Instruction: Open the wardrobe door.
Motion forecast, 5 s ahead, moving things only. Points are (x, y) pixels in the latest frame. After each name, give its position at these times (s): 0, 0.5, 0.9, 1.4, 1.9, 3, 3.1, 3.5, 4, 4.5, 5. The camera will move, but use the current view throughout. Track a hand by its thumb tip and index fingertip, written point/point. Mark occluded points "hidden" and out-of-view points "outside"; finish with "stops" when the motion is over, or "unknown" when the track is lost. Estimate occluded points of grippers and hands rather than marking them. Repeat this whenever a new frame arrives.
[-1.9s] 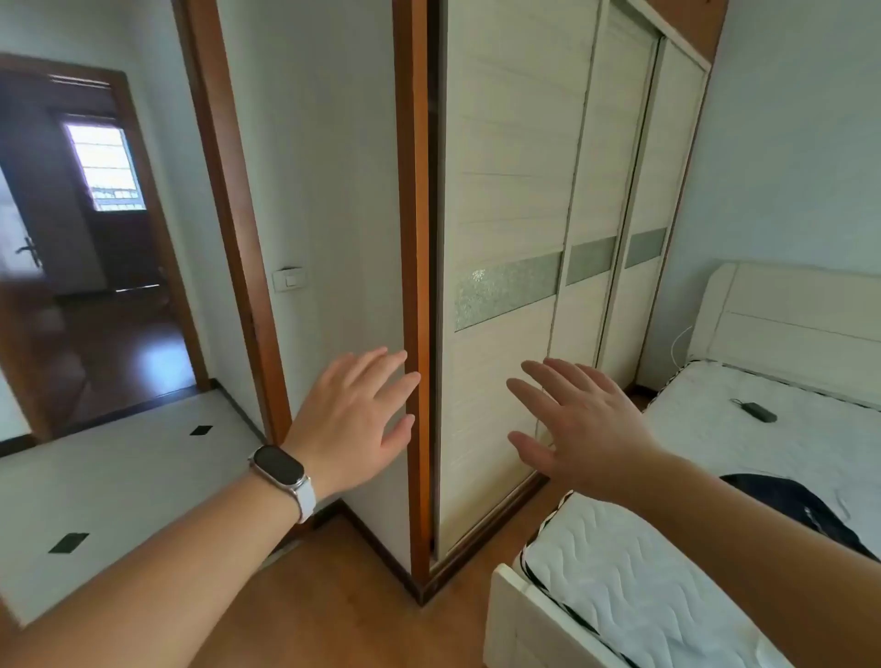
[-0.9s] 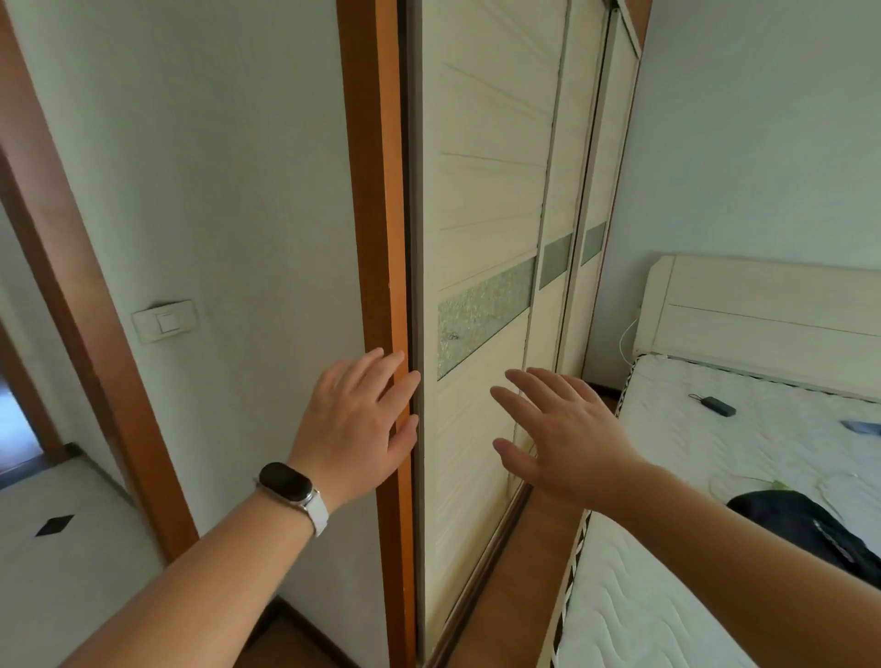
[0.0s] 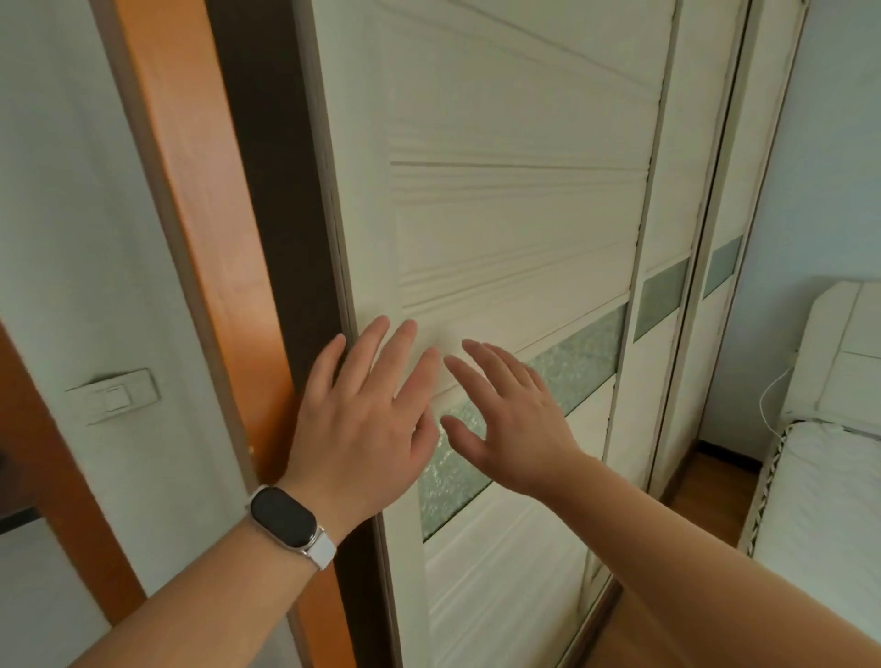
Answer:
cream sliding wardrobe door: (516, 331) (511, 332) (521, 342) (545, 320) (567, 303) (607, 295) (611, 289) (635, 280) (654, 268) (656, 271) (648, 291)
left hand: (424, 404)/(420, 349) (417, 376)/(403, 314) (432, 388)/(425, 325) (495, 350)/(493, 310) (529, 338)/(534, 296) (583, 310)/(585, 279) (589, 307)/(591, 277) (613, 296)/(615, 268) (629, 287)/(632, 264) (629, 311)/(638, 288) (556, 395)/(553, 378)
right hand: (443, 414)/(452, 358) (413, 353)/(432, 300) (436, 346)/(453, 293) (503, 320)/(512, 275) (543, 302)/(548, 266) (584, 289)/(592, 261) (590, 288)/(597, 259) (613, 277)/(618, 252) (630, 272)/(635, 248) (633, 279)/(637, 257) (600, 370)/(595, 355)

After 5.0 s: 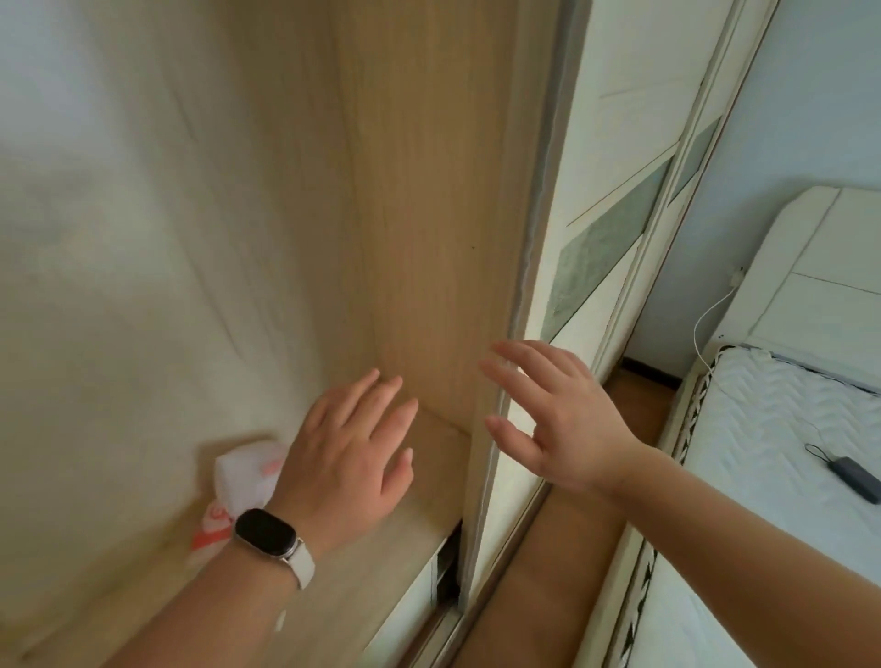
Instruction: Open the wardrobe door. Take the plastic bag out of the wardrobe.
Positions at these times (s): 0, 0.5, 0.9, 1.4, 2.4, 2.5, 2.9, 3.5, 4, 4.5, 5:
white plastic bag with red print: (242, 485) (242, 485) (242, 485) (242, 485) (227, 534) (213, 537) (127, 578) outside outside hidden hidden
left hand: (403, 450)/(406, 406) (256, 582)/(255, 545) (235, 589)/(216, 582) (280, 569)/(226, 569) (250, 588)/(244, 573) (237, 577)/(227, 568) (151, 602)/(135, 594) outside outside unknown
right hand: (487, 411)/(486, 365) (343, 518)/(342, 481) (303, 538)/(301, 518) (277, 538)/(269, 514) (259, 566)/(266, 555) (245, 573)/(251, 559) (176, 603)/(180, 577) outside/(39, 650) outside unknown

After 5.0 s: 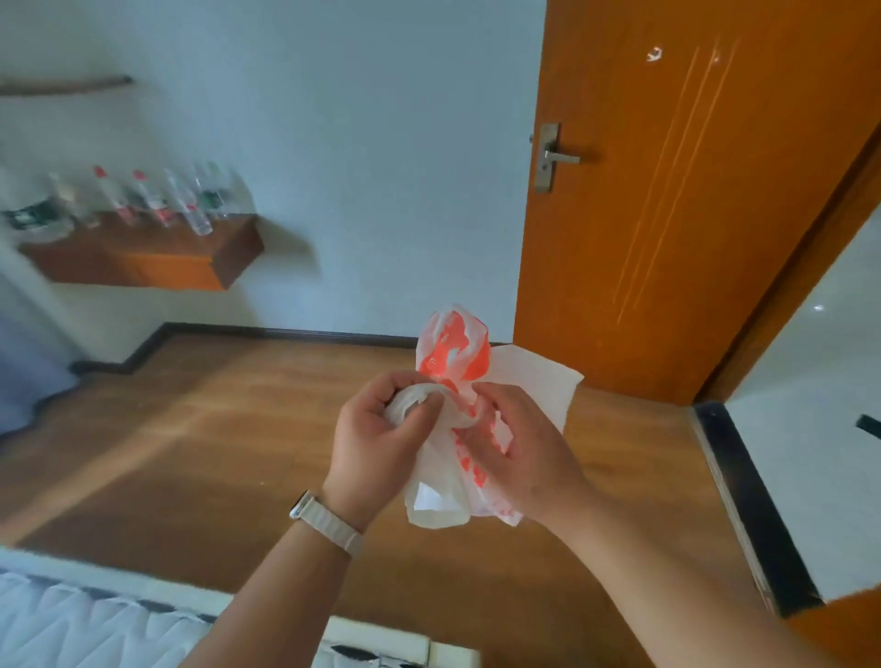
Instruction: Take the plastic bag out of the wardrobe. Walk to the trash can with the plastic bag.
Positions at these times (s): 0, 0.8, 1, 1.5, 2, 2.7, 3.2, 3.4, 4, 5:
white plastic bag with red print: (471, 406) (339, 213) (351, 197) (290, 192) (108, 188) outside outside outside outside outside
left hand: (435, 399)/(437, 390) (306, 249)/(302, 242) (320, 229)/(314, 222) (259, 225)/(256, 216) (99, 220)/(93, 211) outside outside outside outside outside
right hand: (452, 422)/(456, 390) (333, 255)/(321, 257) (342, 242)/(332, 239) (288, 234)/(279, 229) (134, 223)/(127, 219) (3, 214)/outside outside outside outside outside

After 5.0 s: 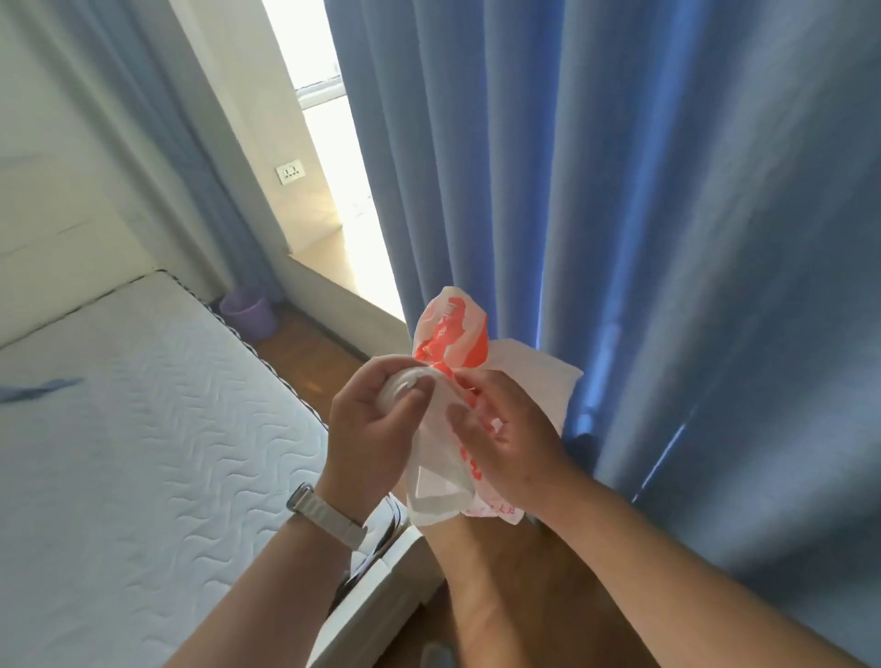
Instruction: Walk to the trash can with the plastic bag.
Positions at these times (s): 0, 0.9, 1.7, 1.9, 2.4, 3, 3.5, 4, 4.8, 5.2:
white plastic bag with red print: (468, 397) (293, 255) (296, 199) (287, 194) (233, 193) (200, 184) (193, 157) (182, 160) (178, 211) (206, 258)
left hand: (430, 384)/(429, 372) (260, 247)/(263, 245) (275, 191)/(273, 192) (266, 186)/(264, 189) (216, 188)/(215, 187) (186, 182)/(183, 179) (180, 153)/(180, 150) (170, 155)/(169, 152) (171, 214)/(169, 210) (201, 258)/(200, 257)
right hand: (448, 400)/(446, 377) (283, 265)/(279, 255) (291, 207)/(282, 205) (283, 201)/(275, 200) (232, 199)/(228, 199) (200, 187)/(196, 187) (192, 160)/(186, 160) (181, 164)/(175, 163) (176, 216)/(175, 215) (205, 262)/(202, 261)

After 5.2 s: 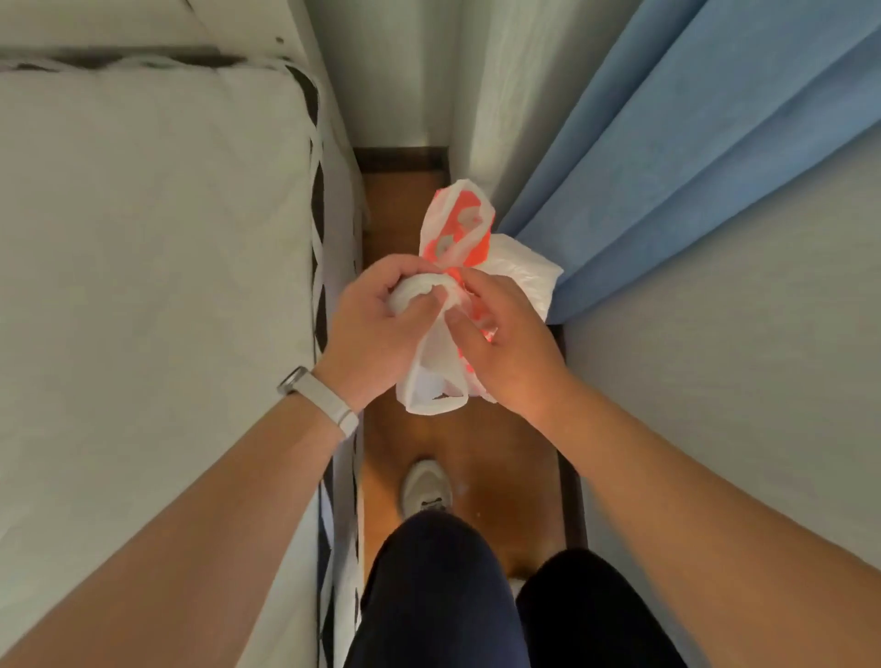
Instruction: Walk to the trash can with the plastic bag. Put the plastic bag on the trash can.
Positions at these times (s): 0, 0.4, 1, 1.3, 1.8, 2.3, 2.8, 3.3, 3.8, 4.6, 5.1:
white plastic bag with red print: (465, 287) (470, 317) (488, 334) (478, 335) (488, 347) (491, 345) (499, 345) (495, 354) (492, 358) (488, 341) (484, 341)
left hand: (442, 283)/(443, 267) (471, 301)/(475, 293) (491, 344)/(499, 343) (463, 349)/(472, 341) (502, 368)/(494, 353) (480, 357)/(483, 353) (497, 359)/(487, 348) (496, 331)/(493, 343) (504, 338)/(498, 346) (431, 345)/(430, 336) (471, 381)/(485, 344)
right hand: (447, 301)/(443, 270) (468, 313)/(466, 292) (494, 348)/(495, 324) (485, 357)/(484, 337) (496, 360)/(492, 355) (528, 356)/(522, 352) (551, 352)/(549, 353) (514, 365)/(515, 359) (502, 365)/(511, 353) (573, 349)/(571, 343) (572, 353)/(593, 340)

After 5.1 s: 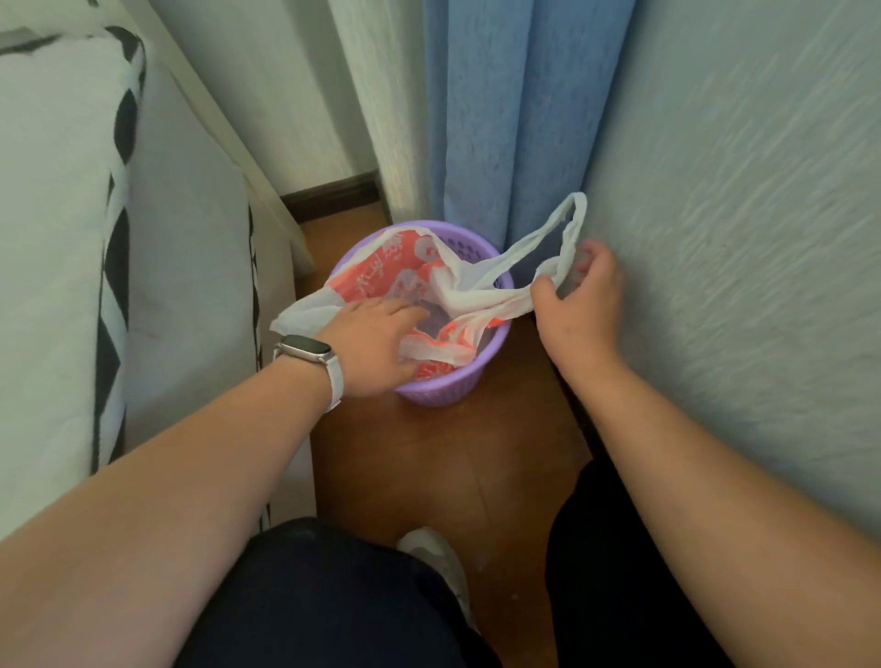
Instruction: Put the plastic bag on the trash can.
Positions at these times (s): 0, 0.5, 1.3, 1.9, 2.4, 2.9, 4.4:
white plastic bag with red print: (420, 296) (414, 299) (430, 315) (420, 311) (421, 306) (424, 316) (416, 313)
left hand: (419, 360)/(429, 308) (418, 327)/(421, 330) (430, 382)/(421, 372) (412, 319)/(406, 314) (383, 279)/(371, 230) (364, 281)/(358, 238) (403, 337)/(376, 302)
right hand: (543, 278)/(565, 252) (459, 350)/(448, 332) (478, 373)/(495, 389) (447, 342)/(449, 319) (445, 285)/(442, 231) (465, 264)/(471, 243) (478, 326)/(499, 280)

